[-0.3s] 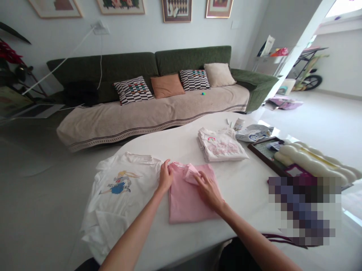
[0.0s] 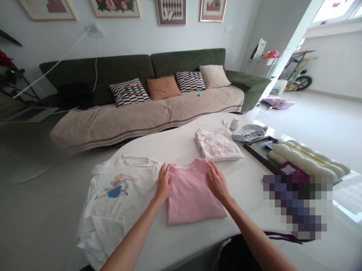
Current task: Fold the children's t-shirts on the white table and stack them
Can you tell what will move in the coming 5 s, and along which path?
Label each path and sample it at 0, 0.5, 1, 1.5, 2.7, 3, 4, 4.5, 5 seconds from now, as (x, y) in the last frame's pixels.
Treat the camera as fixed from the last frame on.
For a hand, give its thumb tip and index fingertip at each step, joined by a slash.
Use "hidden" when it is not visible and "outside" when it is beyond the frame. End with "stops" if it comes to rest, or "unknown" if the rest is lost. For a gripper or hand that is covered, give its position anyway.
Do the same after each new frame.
pink t-shirt: (193, 193) (193, 192) (202, 187) (220, 139) (221, 143) stops
white t-shirt with blue cartoon print: (118, 197) (118, 197) (118, 197) (118, 197) (118, 197) (118, 197) (162, 215) (163, 214) (161, 217)
left hand: (172, 176)/(171, 165) (173, 184)/(169, 181) (186, 172)/(182, 161) (206, 134)/(200, 129) (216, 156)/(208, 138) (192, 189)/(184, 167) (158, 176)/(161, 173) (163, 165)/(163, 169) unknown
right hand: (208, 173)/(206, 161) (213, 184)/(214, 180) (222, 176)/(218, 170) (233, 133)/(233, 129) (224, 150)/(223, 137) (226, 154)/(226, 143) (182, 175)/(180, 174) (174, 176)/(177, 178) (170, 173)/(170, 174)

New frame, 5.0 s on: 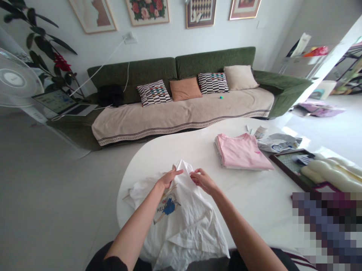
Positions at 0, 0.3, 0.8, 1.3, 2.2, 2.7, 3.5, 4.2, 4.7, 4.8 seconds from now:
right hand: (191, 174)/(191, 175) (191, 186)/(190, 185) (201, 174)/(199, 169) (213, 170)/(212, 169) (207, 168)/(207, 165) (203, 175)/(201, 170) (210, 179)/(206, 174) (204, 173)/(206, 175) (226, 187)/(223, 188) (226, 184)/(222, 184)

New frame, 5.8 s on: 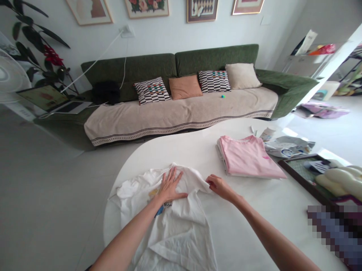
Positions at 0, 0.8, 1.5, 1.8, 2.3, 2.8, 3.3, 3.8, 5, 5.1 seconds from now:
white t-shirt with blue cartoon print: (171, 215) (163, 217) (169, 228) (167, 226) (173, 243) (178, 210) (169, 217) (170, 218) (175, 217) (176, 217)
right hand: (212, 186)/(207, 185) outside outside outside (190, 183)/(189, 181) (185, 159)/(183, 156) (147, 171)/(146, 171) (145, 174)/(146, 171) (158, 164)/(159, 163) (176, 168)/(175, 166)

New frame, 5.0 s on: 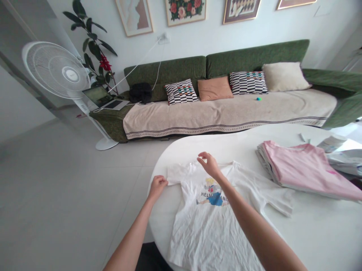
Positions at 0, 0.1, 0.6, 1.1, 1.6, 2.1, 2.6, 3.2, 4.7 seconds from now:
white t-shirt with blue cartoon print: (216, 216) (216, 216) (217, 209) (221, 211) (250, 224) (264, 189) (272, 183) (243, 227) (223, 207)
right hand: (200, 160)/(199, 159) (216, 167)/(214, 165) (238, 167)/(236, 163) (251, 158)/(250, 157) (314, 115)/(273, 107) (324, 127)/(302, 129) unknown

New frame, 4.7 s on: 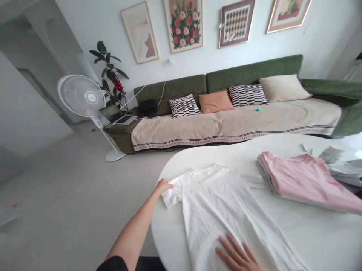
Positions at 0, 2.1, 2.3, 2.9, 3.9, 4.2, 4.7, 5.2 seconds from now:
white t-shirt with blue cartoon print: (223, 218) (228, 225) (229, 226) (231, 225) (233, 219) (234, 218) (226, 220) (226, 229)
left hand: (173, 187)/(171, 186) (181, 180)/(182, 178) (192, 191)/(188, 181) (208, 217)/(202, 195) unknown

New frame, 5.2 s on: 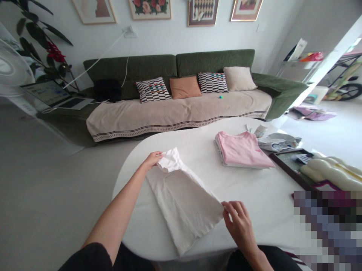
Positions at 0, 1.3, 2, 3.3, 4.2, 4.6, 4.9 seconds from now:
white t-shirt with blue cartoon print: (183, 199) (180, 199) (182, 214) (179, 201) (176, 202) (177, 201) (181, 202)
left hand: (166, 158)/(165, 157) (183, 165)/(179, 155) outside/(191, 231) (162, 187)/(164, 186) (175, 212)/(172, 192) (159, 192)/(153, 183) (169, 193)/(171, 190)
right hand: (226, 211)/(220, 205) (223, 222)/(204, 215) (225, 263)/(210, 247) (191, 178)/(190, 177) (187, 218)/(189, 196) (174, 205)/(179, 194) (164, 206)/(167, 192)

